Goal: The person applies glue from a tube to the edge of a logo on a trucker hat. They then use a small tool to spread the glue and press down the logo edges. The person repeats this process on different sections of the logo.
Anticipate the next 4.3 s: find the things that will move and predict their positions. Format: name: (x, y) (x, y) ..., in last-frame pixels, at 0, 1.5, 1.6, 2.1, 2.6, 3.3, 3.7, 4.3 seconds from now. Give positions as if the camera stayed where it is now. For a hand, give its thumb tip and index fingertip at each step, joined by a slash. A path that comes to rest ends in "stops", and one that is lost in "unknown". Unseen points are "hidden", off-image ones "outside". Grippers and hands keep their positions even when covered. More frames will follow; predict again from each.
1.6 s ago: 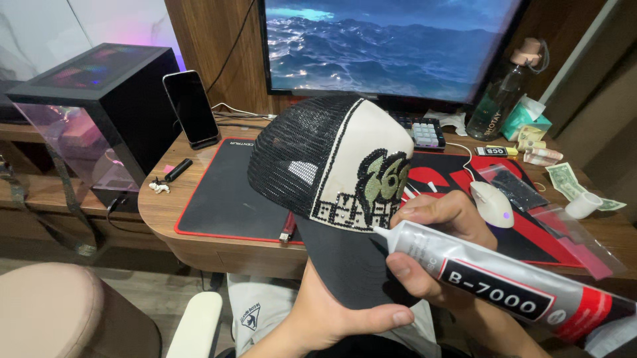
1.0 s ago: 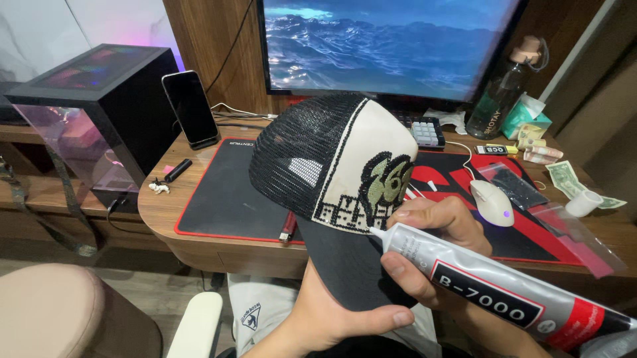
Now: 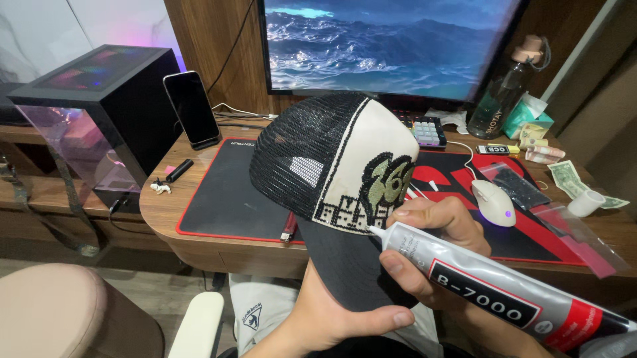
black and white trucker cap: (338, 194) (339, 194) (339, 194) (339, 194) (338, 194) (339, 194) (341, 195) (355, 201)
B-7000 glue tube: (501, 287) (499, 286) (499, 286) (500, 286) (499, 286) (498, 286) (513, 296) (538, 203)
left hand: (406, 314)/(381, 219) (405, 314)/(382, 220) (405, 314)/(383, 218) (405, 314)/(380, 216) (405, 315)/(383, 222) (405, 313)/(381, 219) (404, 314)/(380, 221) (388, 292)/(363, 225)
right hand: (389, 256)/(407, 228) (387, 256)/(403, 228) (387, 257)/(402, 228) (387, 256)/(402, 229) (388, 254)/(408, 226) (388, 256)/(403, 228) (404, 262)/(426, 228) (513, 181)/(467, 175)

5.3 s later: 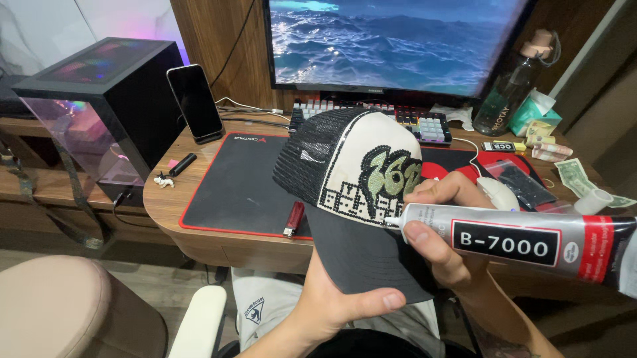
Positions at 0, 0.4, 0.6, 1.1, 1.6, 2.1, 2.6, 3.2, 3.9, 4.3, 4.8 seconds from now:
black and white trucker cap: (356, 194) (354, 194) (353, 195) (354, 195) (353, 194) (353, 195) (355, 196) (278, 157) (256, 150) (256, 147) (262, 148)
B-7000 glue tube: (516, 240) (516, 247) (511, 248) (517, 250) (514, 248) (510, 247) (522, 237) (480, 145) (441, 148) (413, 154) (416, 162)
left hand: (395, 297)/(374, 211) (396, 301)/(379, 211) (397, 302)/(378, 210) (398, 304)/(378, 210) (397, 304)/(380, 211) (397, 302)/(381, 213) (394, 299)/(371, 218) (278, 193)/(268, 157) (254, 178)/(239, 147) (251, 177)/(238, 144) (262, 184)/(248, 149)
right hand: (411, 227)/(418, 210) (408, 231)/(418, 213) (407, 232)/(418, 214) (408, 233)/(418, 213) (409, 231)/(422, 213) (410, 230)/(422, 214) (427, 224)/(432, 205) (455, 130)/(444, 122) (433, 133)/(452, 95) (395, 166)/(387, 138) (426, 181)/(424, 178)

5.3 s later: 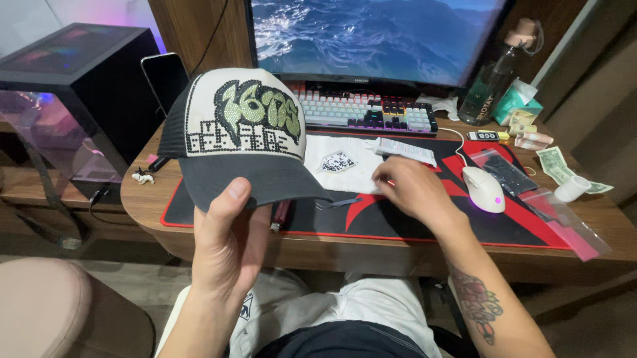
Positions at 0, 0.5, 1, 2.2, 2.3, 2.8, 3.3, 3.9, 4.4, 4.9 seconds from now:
black and white trucker cap: (243, 138) (278, 153) (319, 178) (328, 191) (328, 191) (329, 191) (329, 192) (329, 191) (330, 191) (334, 195)
cotton swab: (393, 187) (393, 191) (393, 198) (377, 220) (376, 222) (379, 221) (379, 221) (375, 220) (380, 222) (391, 216)
left hand: (245, 178)/(227, 141) (305, 222)/(278, 174) (361, 277)/(332, 196) (381, 324)/(348, 194) (381, 325)/(346, 192) (380, 327)/(342, 194) (381, 326)/(342, 197) (380, 327)/(339, 195) (381, 325)/(341, 196) (370, 317)/(331, 201)
right hand: (379, 189)/(379, 186) (382, 172)/(387, 177) (412, 192)/(408, 189) (394, 226)/(396, 218) (395, 226)/(397, 218) (399, 226)/(400, 219) (399, 226)/(399, 219) (394, 226)/(396, 219) (399, 227)/(400, 219) (412, 219)/(413, 214)

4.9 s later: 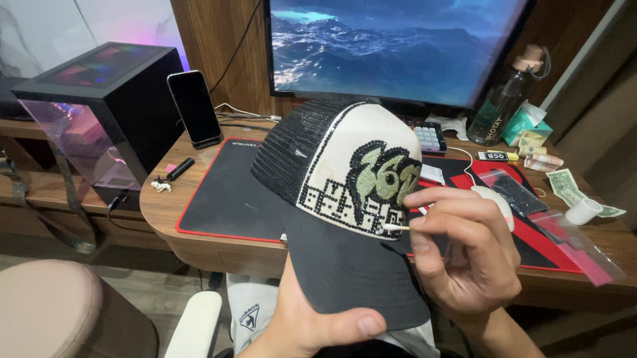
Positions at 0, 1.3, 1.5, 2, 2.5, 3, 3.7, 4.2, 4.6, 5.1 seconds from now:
black and white trucker cap: (344, 206) (355, 215) (359, 218) (360, 218) (348, 209) stops
cotton swab: (398, 228) (408, 218) (418, 218) (416, 218) (403, 228) (383, 235) stops
left hand: (376, 322)/(341, 212) (332, 287)/(333, 216) (321, 281)/(338, 220) (331, 285)/(341, 212) (375, 313)/(345, 215) (395, 332)/(359, 205) (398, 335)/(361, 206) stops
right hand: (418, 231)/(420, 226) (429, 216)/(430, 217) (439, 217)/(442, 219) (437, 216)/(440, 218) (424, 230)/(427, 227) (401, 242)/(403, 234) stops

